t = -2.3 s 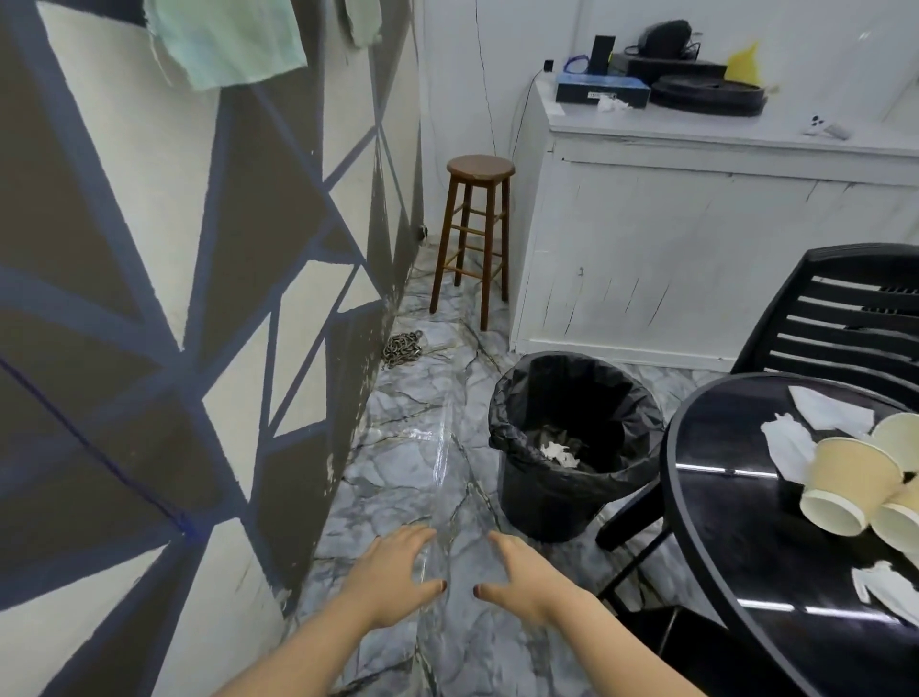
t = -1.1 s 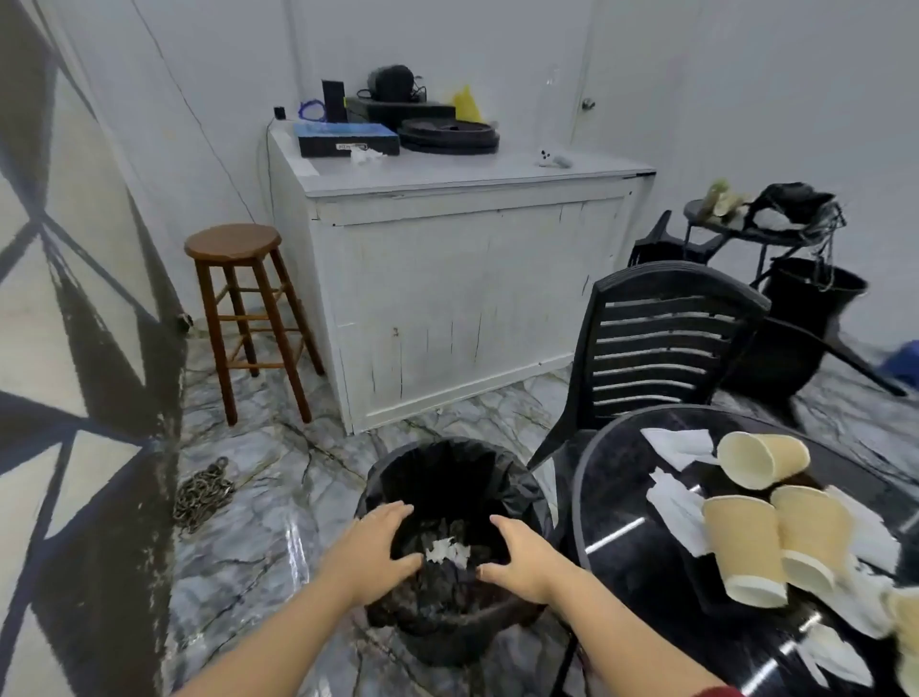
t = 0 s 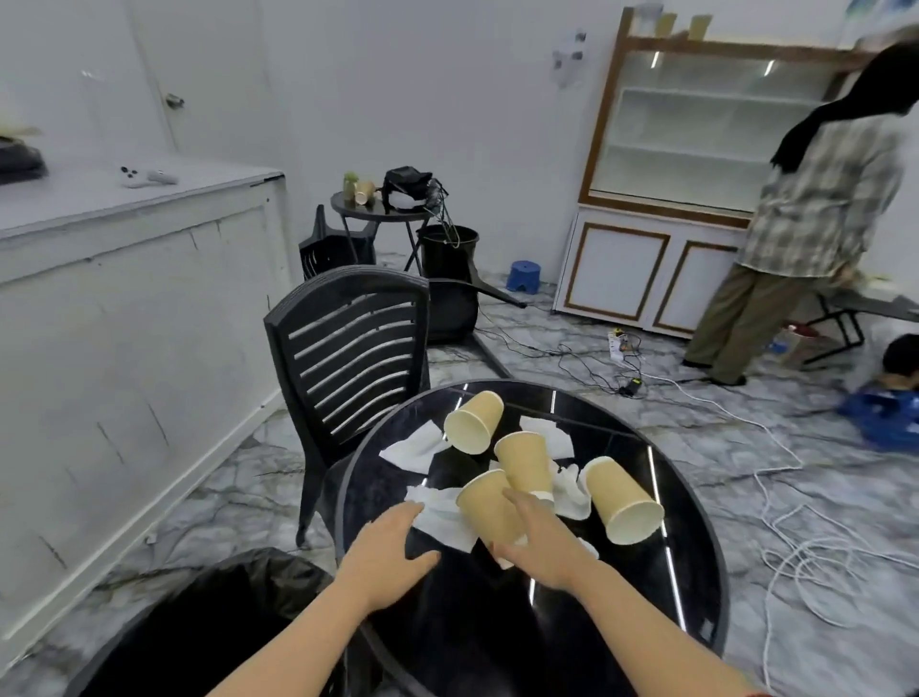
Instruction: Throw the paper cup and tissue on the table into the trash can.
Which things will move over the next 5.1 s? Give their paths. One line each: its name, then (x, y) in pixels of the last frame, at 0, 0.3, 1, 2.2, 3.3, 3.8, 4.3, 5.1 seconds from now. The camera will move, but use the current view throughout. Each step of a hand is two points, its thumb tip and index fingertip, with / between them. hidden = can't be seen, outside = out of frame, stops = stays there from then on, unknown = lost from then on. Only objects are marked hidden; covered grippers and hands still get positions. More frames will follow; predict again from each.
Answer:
tan paper cup: (488, 510) (488, 510) (507, 508) (487, 508) (153, 595) outside outside outside
tan paper cup: (526, 464) (526, 464) (517, 469) (514, 470) (227, 539) (200, 650) outside outside
left hand: (440, 547)/(423, 494) (497, 506)/(472, 460) (535, 485)/(487, 453) (517, 492)/(472, 452) (169, 579)/(93, 544) (114, 681)/(44, 653) outside (140, 647)/(83, 626)
right hand: (489, 542)/(504, 481) (526, 492)/(536, 444) (518, 461)/(536, 415) (512, 472)/(527, 418) (198, 552)/(217, 467) (164, 667)/(185, 579) outside/(252, 656) (178, 647)/(215, 573)

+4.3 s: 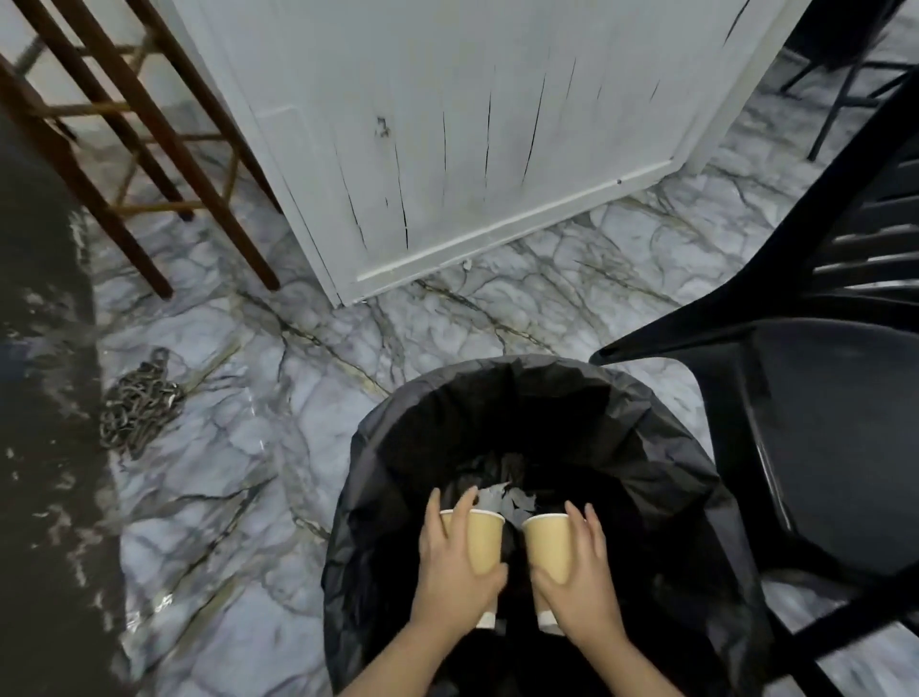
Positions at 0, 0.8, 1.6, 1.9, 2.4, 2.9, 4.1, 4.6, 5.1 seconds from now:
tan paper cup: (482, 552) (516, 559) stops
tan paper cup: (549, 558) (556, 598) stops
tan paper cup: (595, 454) (595, 454) (595, 454) (595, 454) outside outside outside (659, 397) (477, 568)
tan paper cup: (791, 563) (791, 563) (791, 563) (791, 563) outside outside hidden outside (614, 626)
left hand: (509, 562)/(471, 481) (537, 476)/(469, 370) unknown
right hand: (532, 572)/(567, 502) (576, 509)/(659, 421) unknown

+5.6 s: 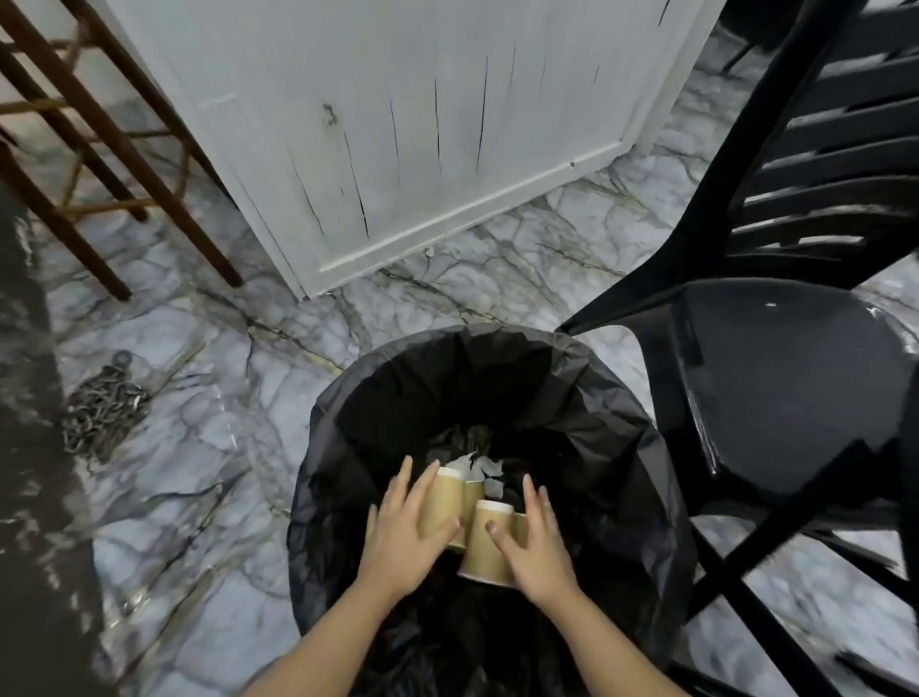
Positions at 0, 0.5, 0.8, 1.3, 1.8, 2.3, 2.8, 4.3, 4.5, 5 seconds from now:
tan paper cup: (490, 543) (494, 561) stops
white tissue: outside outside outside outside outside outside outside (487, 493) (457, 516) (460, 549)
small crumpled white tissue: outside outside outside outside outside outside outside (587, 526) (529, 554) hidden
left hand: (465, 515)/(437, 456) (506, 446)/(473, 356) (794, 288)/(787, 79) unknown
right hand: (487, 520)/(528, 471) (535, 458)/(595, 379) (916, 337)/outside unknown

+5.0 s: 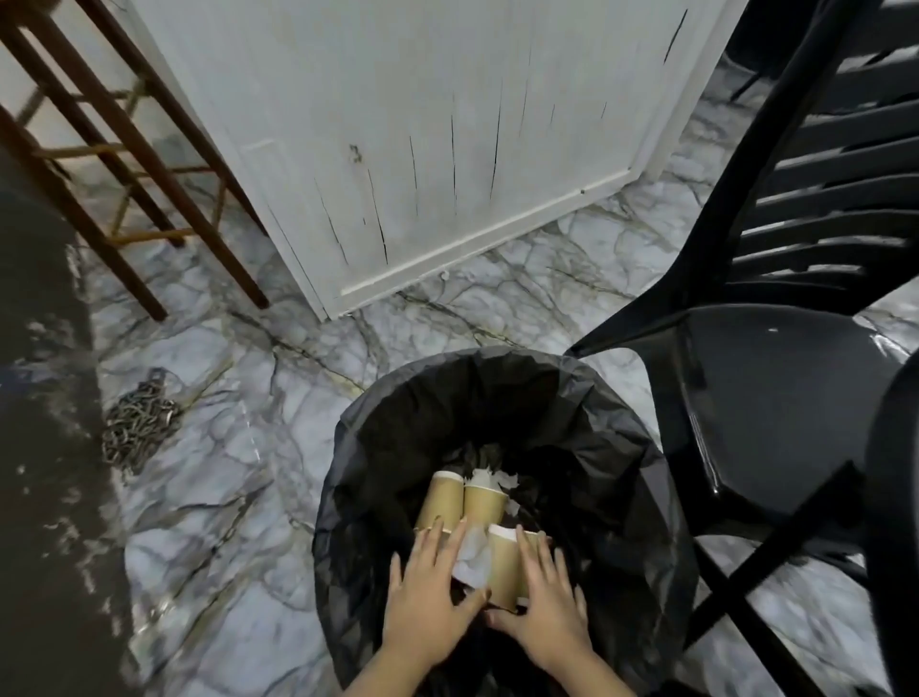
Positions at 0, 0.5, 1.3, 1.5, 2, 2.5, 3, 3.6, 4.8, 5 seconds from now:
white tissue: outside outside outside outside outside outside outside outside (381, 435) (392, 475)
crumpled white tissue: outside outside outside outside outside outside outside outside (569, 476) (536, 504)
left hand: (486, 580)/(459, 509) (492, 539)/(454, 438) outside unknown
right hand: (480, 610)/(525, 519) (520, 579)/(575, 472) outside unknown

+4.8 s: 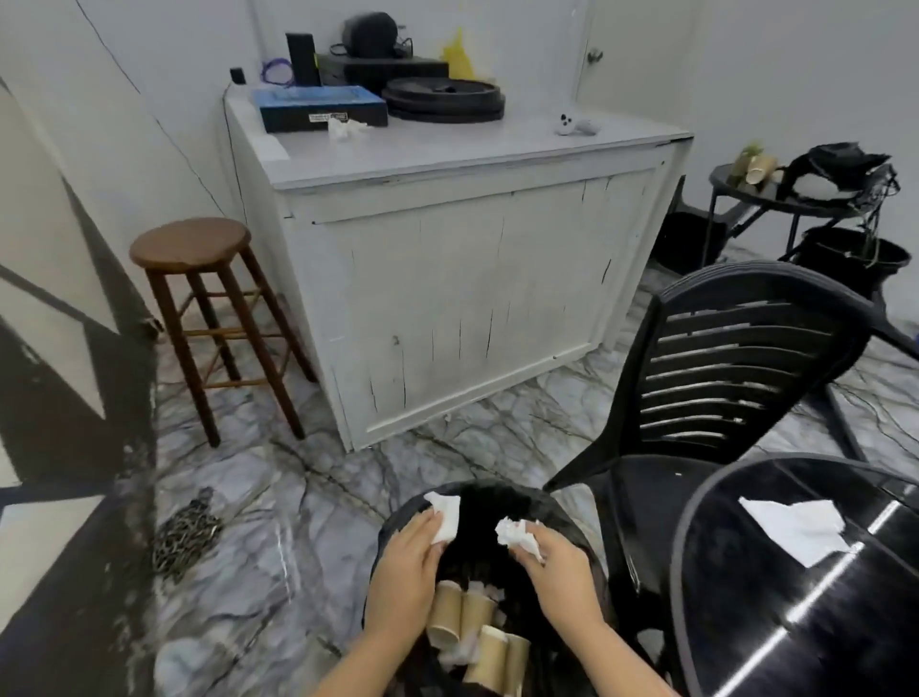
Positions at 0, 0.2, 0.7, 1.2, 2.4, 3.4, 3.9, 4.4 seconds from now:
white tissue: (444, 516) (441, 543) (449, 587) (452, 626) stops
crumpled white tissue: (517, 536) (508, 562) (491, 633) (501, 658) stops
white tissue: (797, 527) (797, 527) (797, 527) (797, 527) (797, 527) (797, 527) (821, 535) (825, 535)
left hand: (439, 541)/(442, 511) (437, 566)/(441, 536) (447, 601)/(445, 578) (456, 592)/(437, 558) (818, 488)/(775, 424) (909, 531)/(860, 491) (875, 560)/(866, 539) (888, 555)/(868, 534)
right hand: (514, 546)/(515, 522) (506, 573)/(508, 551) (485, 646)/(485, 627) (493, 626)/(504, 602) (891, 548)/outside outside outside outside

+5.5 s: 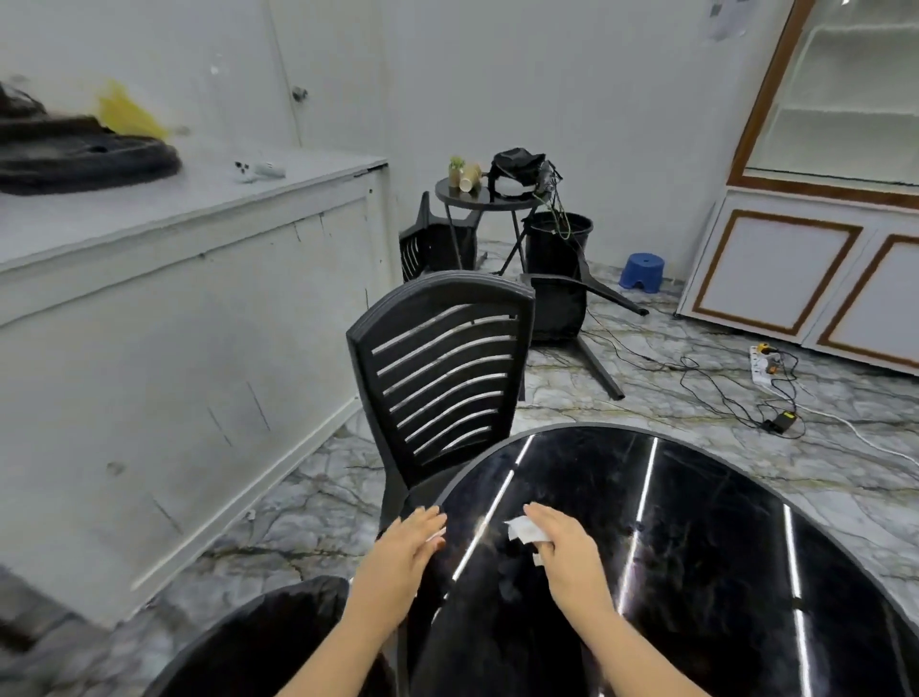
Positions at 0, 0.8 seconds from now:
white tissue: (437, 536) outside
small white tissue: (527, 532) outside
left hand: (437, 534)/(447, 507) outside
right hand: (541, 539)/(525, 505) outside

